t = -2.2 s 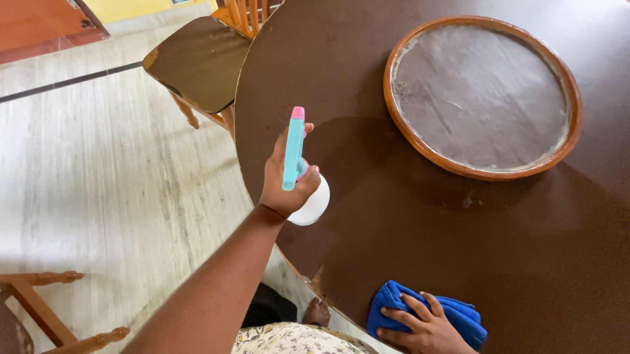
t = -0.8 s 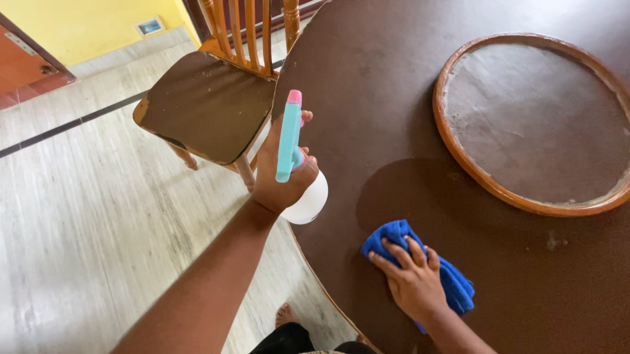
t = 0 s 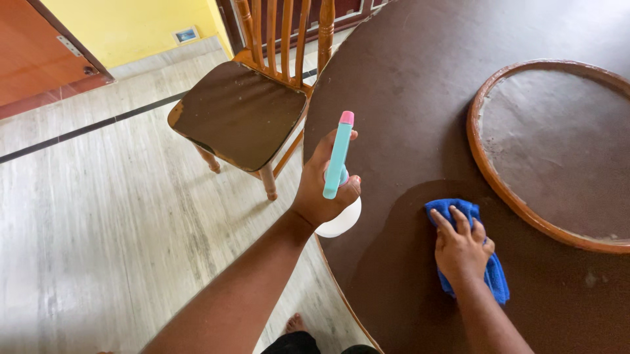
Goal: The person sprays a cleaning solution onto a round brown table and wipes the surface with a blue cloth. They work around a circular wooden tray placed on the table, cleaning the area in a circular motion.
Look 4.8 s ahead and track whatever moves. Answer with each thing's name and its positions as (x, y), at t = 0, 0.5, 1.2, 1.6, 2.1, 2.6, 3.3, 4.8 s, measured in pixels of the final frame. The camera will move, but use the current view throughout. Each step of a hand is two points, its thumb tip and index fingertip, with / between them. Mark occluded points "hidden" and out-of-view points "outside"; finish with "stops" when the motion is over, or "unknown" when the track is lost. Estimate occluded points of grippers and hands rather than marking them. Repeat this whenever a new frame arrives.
white spray bottle with teal and pink nozzle: (338, 185) (336, 187) (340, 192) (337, 187) (336, 187) (339, 187) (359, 185) (418, 197)
blue cloth: (467, 250) (403, 272) (413, 321) (383, 280) (477, 247) (402, 256) (500, 276) (543, 290)
left hand: (354, 182)/(348, 132) (353, 183)/(346, 134) (355, 190)/(355, 142) (352, 186)/(350, 138) (351, 186)/(349, 136) (355, 185)/(351, 137) (372, 183)/(374, 135) (434, 192)/(420, 146)
right hand: (437, 232)/(432, 211) (367, 268)/(358, 252) (377, 336)/(371, 324) (356, 277)/(337, 261) (456, 227)/(452, 210) (373, 246)/(363, 226) (482, 257)/(482, 234) (514, 274)/(517, 246)

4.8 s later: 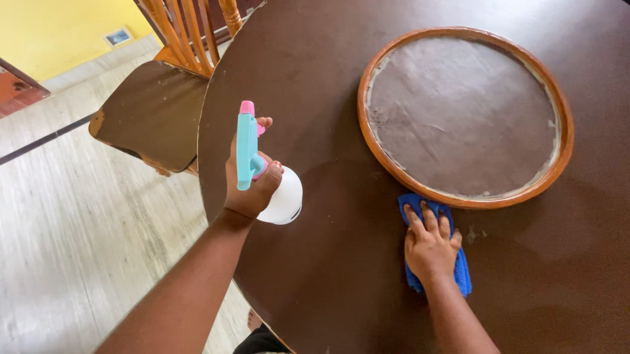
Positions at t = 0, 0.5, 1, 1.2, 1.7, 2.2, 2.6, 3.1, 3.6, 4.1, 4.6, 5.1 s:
white spray bottle with teal and pink nozzle: (264, 172) (275, 168) (314, 174) (331, 183) (372, 205) (380, 204) (386, 202) (392, 204) (388, 205) (298, 235) (258, 262) (202, 286)
blue cloth: (433, 244) (542, 267) (438, 290) (394, 318) (531, 345) outside outside outside (464, 293) (467, 292) (463, 283) (458, 272)
left hand: (278, 166)/(260, 124) (289, 161)/(273, 120) (326, 167)/(313, 121) (344, 176)/(332, 127) (386, 209)/(388, 157) (394, 205)/(396, 159) (399, 203)/(398, 152) (405, 204)/(406, 151) (404, 205)/(403, 157) (315, 225)/(316, 179) (269, 272)/(269, 252) (211, 294)/(209, 284)
right hand: (410, 233)/(411, 207) (526, 253)/(537, 229) (409, 279)/(402, 255) (365, 325)/(349, 300) (510, 321)/(517, 294) (549, 353)/(550, 324) outside outside/(594, 350) (440, 272)/(440, 248) (443, 272)/(441, 251) (440, 271)/(437, 248) (438, 269)/(435, 247)

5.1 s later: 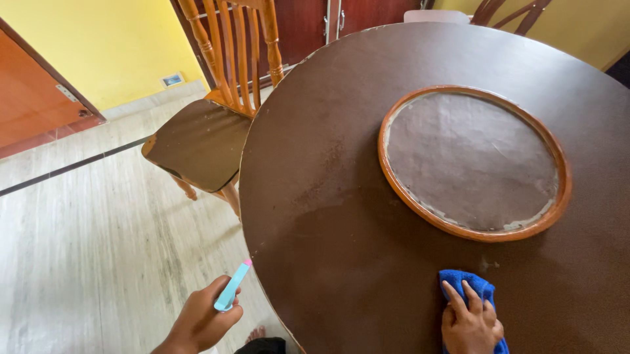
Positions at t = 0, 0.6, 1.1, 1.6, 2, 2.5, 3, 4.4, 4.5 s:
white spray bottle with teal and pink nozzle: (228, 297) (192, 257) (211, 142) (243, 119) (245, 121) (245, 121) (245, 122) (251, 130) (252, 137)
blue cloth: (471, 310) (382, 298) (298, 269) (393, 248) (400, 253) (337, 220) (279, 232) (350, 337) (345, 326)
left hand: (236, 305)/(235, 296) (211, 243)/(215, 229) (220, 128)/(220, 101) (251, 110)/(240, 77) (253, 111)/(246, 76) (254, 113)/(246, 78) (253, 113)/(245, 75) (260, 122)/(259, 92) (263, 129)/(262, 97)
right hand: (451, 306)/(449, 283) (362, 304)/(354, 282) (267, 273)/(260, 259) (376, 225)/(378, 210) (391, 230)/(400, 216) (316, 204)/(317, 189) (250, 239)/(240, 228) (312, 344)/(301, 328) (312, 339)/(297, 316)

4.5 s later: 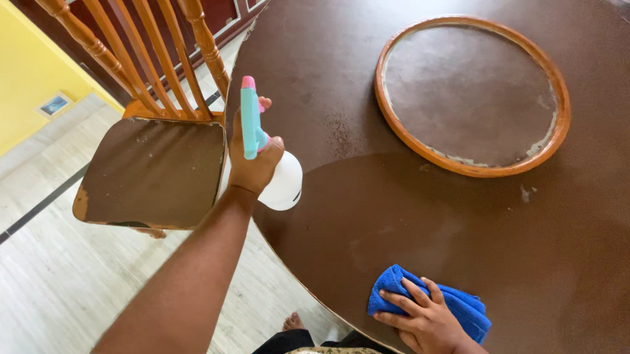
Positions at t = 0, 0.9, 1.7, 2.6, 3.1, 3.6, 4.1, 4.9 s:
white spray bottle with teal and pink nozzle: (268, 153) (301, 181) (319, 194) (321, 193) (326, 189) (321, 189) (318, 188) (252, 163)
blue cloth: (429, 305) (498, 272) (500, 266) (466, 235) (413, 290) (502, 260) (497, 259) (423, 269)
left hand: (277, 140)/(262, 99) (313, 173)/(303, 128) (328, 185)/(310, 143) (329, 185)/(305, 141) (331, 181)/(310, 138) (329, 179)/(309, 138) (326, 179)/(309, 137) (253, 146)/(228, 103)
right hand: (401, 331)/(378, 318) (466, 260)/(455, 241) (471, 257)/(462, 236) (433, 218)/(428, 199) (390, 309)/(367, 293) (475, 257)/(467, 237) (472, 258)/(464, 238) (393, 292)/(382, 279)

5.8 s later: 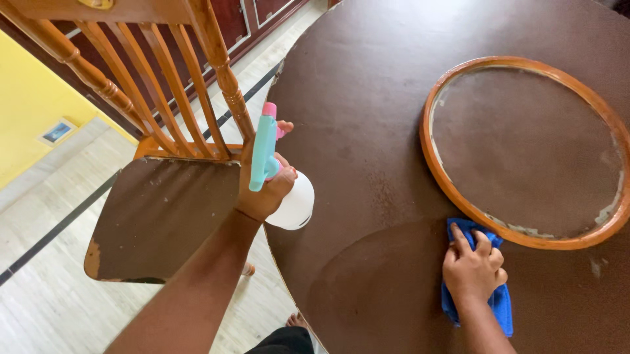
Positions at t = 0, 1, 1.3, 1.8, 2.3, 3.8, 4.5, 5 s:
white spray bottle with teal and pink nozzle: (279, 177) (284, 174) (278, 175) (278, 163) (347, 209) (478, 272) stops
blue cloth: (475, 275) (355, 304) (458, 290) (410, 294) (424, 319) outside outside outside
left hand: (291, 171)/(277, 120) (297, 169)/(289, 124) (293, 165)/(285, 123) (290, 160)/(279, 118) (357, 207)/(348, 152) (490, 267)/(483, 212) (490, 267)/(491, 213) (489, 263)/(492, 215)
right hand: (453, 247)/(455, 229) (322, 311)/(310, 299) (434, 270)/(432, 245) (376, 296)/(364, 273) (391, 315)/(378, 294) outside outside outside

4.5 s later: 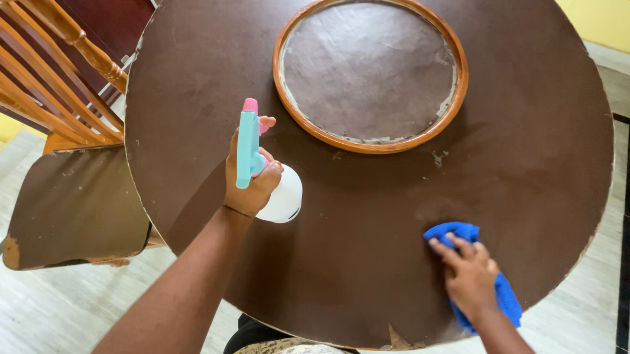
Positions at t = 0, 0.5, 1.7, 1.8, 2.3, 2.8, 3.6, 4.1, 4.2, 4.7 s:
blue cloth: (471, 275) (418, 330) (485, 331) (516, 332) (439, 332) (473, 284) (369, 284) (463, 266) (489, 268) (493, 264)
right hand: (447, 266)/(433, 241) (396, 342)/(381, 331) (476, 346)/(455, 313) (496, 332)/(483, 300) (428, 334)/(414, 315) (448, 263)/(445, 242) (340, 291)/(328, 269) (447, 253)/(452, 234) (473, 255)/(483, 239) (479, 255)/(489, 239)

